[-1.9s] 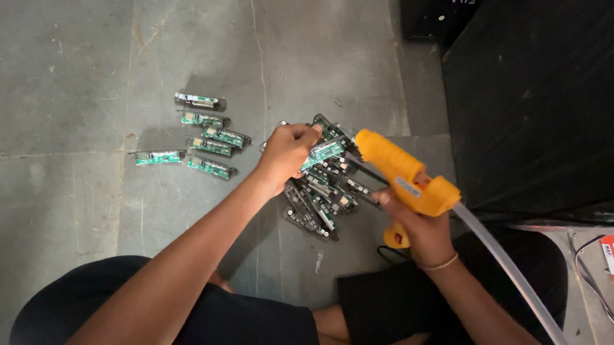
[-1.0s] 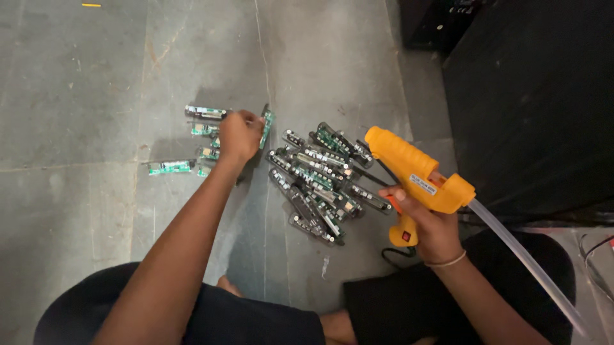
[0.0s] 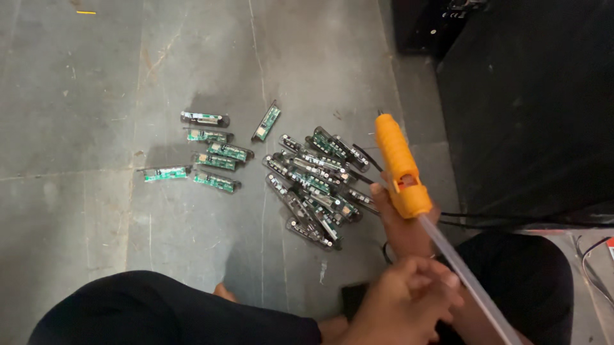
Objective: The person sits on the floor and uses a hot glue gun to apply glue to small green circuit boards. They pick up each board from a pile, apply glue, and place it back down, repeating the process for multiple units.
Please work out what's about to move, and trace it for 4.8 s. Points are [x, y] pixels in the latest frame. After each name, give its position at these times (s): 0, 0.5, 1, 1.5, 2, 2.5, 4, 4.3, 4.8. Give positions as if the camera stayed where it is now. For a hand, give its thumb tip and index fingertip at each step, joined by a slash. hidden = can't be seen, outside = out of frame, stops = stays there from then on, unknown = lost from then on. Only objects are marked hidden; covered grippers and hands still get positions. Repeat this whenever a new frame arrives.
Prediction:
yellow hot glue gun: [401, 167] [381, 161] [380, 152] [375, 156] [369, 156] [362, 163] [373, 164] stops
translucent glue stick: [467, 278] [405, 280] [379, 280] [375, 282] [388, 281] [383, 283] [387, 291] [387, 289] [392, 289]
left hand: [457, 278]/[449, 280] [405, 263]/[412, 267] [386, 245]/[395, 261] [377, 241]/[390, 257] [382, 236]/[394, 243] [376, 228]/[390, 238] [388, 236]/[404, 254] stops
right hand: [376, 189]/[388, 180] [357, 182]/[379, 177] [356, 172]/[385, 151] [354, 173]/[382, 148] [353, 173]/[378, 145] [351, 180]/[368, 156] [360, 178]/[383, 168] [362, 178]/[378, 163] [350, 186]/[373, 167]

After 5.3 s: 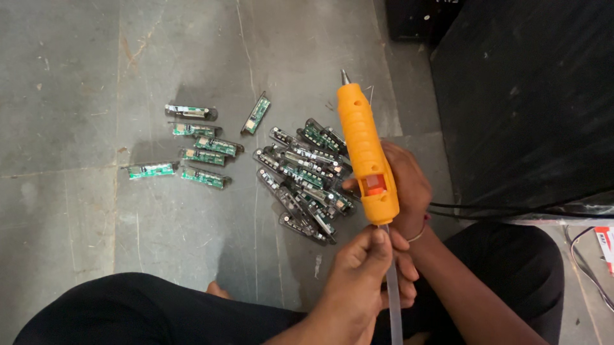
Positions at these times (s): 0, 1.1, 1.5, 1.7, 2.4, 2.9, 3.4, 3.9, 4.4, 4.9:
yellow hot glue gun: [368, 155] [370, 156] [371, 156] [369, 157] [363, 157] [380, 143] [381, 144] [380, 143] [390, 138] [387, 148]
translucent glue stick: [393, 287] [395, 287] [409, 287] [412, 288] [411, 285] [407, 284] [378, 287] [377, 284] [415, 279] [512, 254]
left hand: [382, 233]/[402, 250] [389, 240]/[409, 249] [412, 269]/[421, 275] [412, 269]/[420, 277] [406, 260]/[418, 270] [405, 247]/[414, 246] [395, 236]/[392, 241] [396, 236]/[388, 235] [397, 225]/[384, 237] [255, 128]/[239, 120]
right hand: [349, 173]/[369, 150] [343, 179]/[370, 148] [343, 179]/[377, 162] [340, 180]/[373, 162] [338, 183]/[367, 168] [351, 167]/[380, 146] [359, 165]/[379, 147] [366, 167]/[381, 145] [370, 168]/[381, 151] [370, 191]/[372, 161]

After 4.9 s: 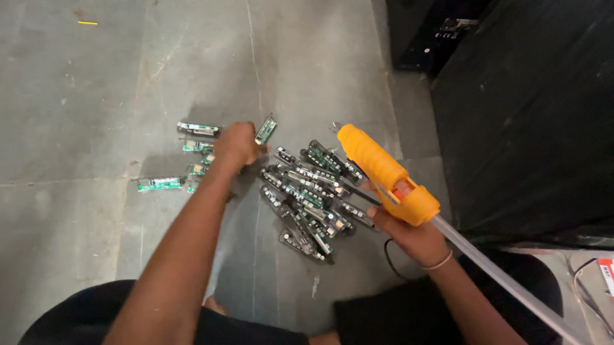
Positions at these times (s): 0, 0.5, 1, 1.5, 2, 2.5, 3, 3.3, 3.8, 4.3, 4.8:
yellow hot glue gun: [387, 174] [392, 177] [389, 206] [381, 212] [380, 213] [376, 211] [393, 202] [385, 208] stops
small green circuit board: [266, 130] [284, 129] [296, 155] [313, 174] stops
translucent glue stick: [507, 282] [532, 277] [531, 296] [521, 296] [516, 293] [512, 289] [520, 285] [522, 289] [523, 291] [524, 292] [524, 296]
left hand: [263, 151]/[249, 142] [273, 149]/[265, 135] [305, 176]/[295, 164] [297, 155]/[294, 186] [292, 157]/[292, 181] [294, 157]/[294, 184] stops
right hand: [370, 214]/[373, 186] [375, 218]/[374, 192] [377, 249]/[373, 212] [371, 254]/[370, 216] [367, 254]/[367, 216] [366, 251]/[366, 216] [377, 239]/[379, 211] [374, 245]/[376, 221] [376, 244]/[376, 231] [377, 244]/[381, 233] [378, 246]/[381, 235]

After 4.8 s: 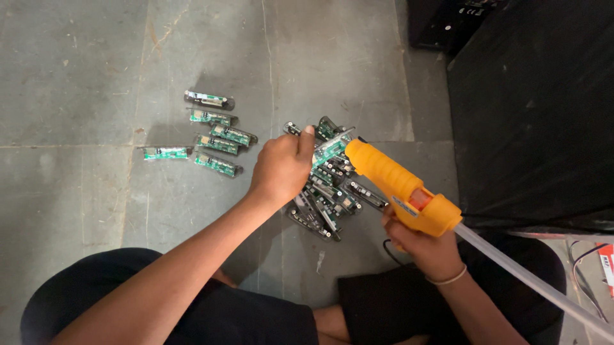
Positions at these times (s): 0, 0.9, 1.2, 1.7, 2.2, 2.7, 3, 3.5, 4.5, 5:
yellow hot glue gun: [400, 188] [401, 187] [400, 186] [403, 185] [407, 185] [397, 189] [396, 192] [427, 178] [433, 179] [434, 181]
translucent glue stick: [536, 282] [538, 284] [536, 286] [538, 284] [541, 273] [535, 281] [533, 282] [548, 261] [561, 234] [563, 234]
right hand: [386, 225]/[390, 213] [386, 226]/[390, 214] [388, 227]/[391, 211] [389, 224]/[392, 212] [392, 224]/[393, 213] [386, 229]/[388, 214] [384, 233]/[386, 219] [405, 217]/[409, 192] [416, 226]/[412, 210] [418, 227]/[415, 212]

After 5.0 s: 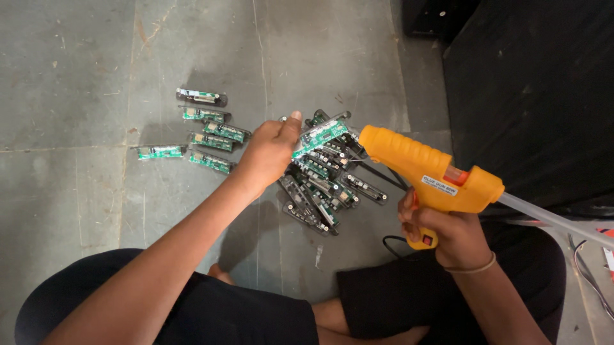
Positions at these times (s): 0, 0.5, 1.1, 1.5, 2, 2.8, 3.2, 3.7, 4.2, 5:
yellow hot glue gun: [430, 172] [427, 172] [426, 173] [432, 169] [426, 169] [402, 187] [400, 191] [409, 182] stops
small green circuit board: [320, 136] [322, 133] [322, 137] [322, 140] [326, 144] [317, 123] [305, 113] [304, 111] [307, 112] [308, 114]
translucent glue stick: [559, 221] [557, 226] [552, 229] [556, 224] [554, 226] [533, 234] [528, 245] [536, 249] [536, 241] [536, 252]
left hand: [296, 114]/[290, 151] [299, 118]/[295, 153] [300, 124]/[302, 157] [299, 128]/[302, 166] [300, 128]/[315, 172] [299, 110]/[295, 157] [306, 116]/[316, 137] [312, 123]/[316, 128] stops
right hand: [415, 219]/[412, 204] [411, 221]/[409, 206] [408, 223]/[407, 209] [414, 217]/[410, 201] [409, 217]/[404, 204] [391, 233]/[385, 213] [388, 235]/[383, 214] [394, 227]/[392, 206] [397, 225]/[393, 206] [395, 228]/[391, 212]

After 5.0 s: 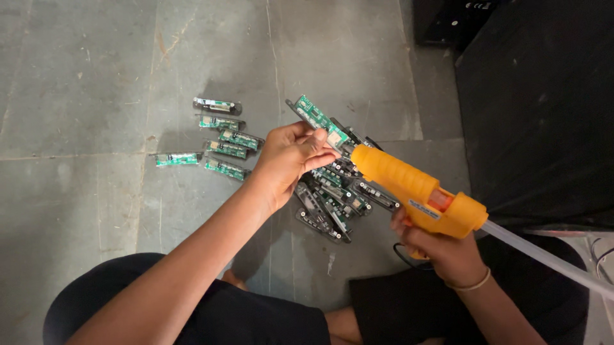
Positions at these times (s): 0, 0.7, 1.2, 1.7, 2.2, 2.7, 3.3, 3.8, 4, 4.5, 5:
yellow hot glue gun: [417, 191] [416, 193] [414, 195] [418, 192] [419, 194] [420, 191] [420, 196] [411, 197] [440, 196] [452, 167] [525, 157]
small green circuit board: [319, 123] [321, 124] [320, 124] [319, 124] [317, 124] [319, 123] [318, 122] [319, 121] [293, 103] [170, 137] [178, 143]
translucent glue stick: [551, 260] [551, 261] [549, 265] [552, 267] [553, 270] [552, 270] [553, 271] [545, 269] [548, 266] [531, 218] hidden
left hand: [324, 130]/[330, 138] [324, 132]/[330, 141] [324, 131]/[329, 141] [322, 131]/[328, 141] [321, 133]/[328, 142] [321, 133]/[328, 141] [320, 134]/[327, 138] [323, 134]/[330, 138] [285, 120]/[287, 119] [148, 138]/[157, 131] [162, 135]/[179, 124]
right hand: [406, 235]/[402, 218] [405, 238]/[402, 221] [401, 239]/[401, 223] [403, 235]/[405, 217] [405, 233]/[407, 217] [403, 233]/[405, 220] [403, 241]/[404, 223] [399, 238]/[400, 218] [399, 235]/[398, 197] [424, 202]/[421, 182] [478, 184]/[477, 168]

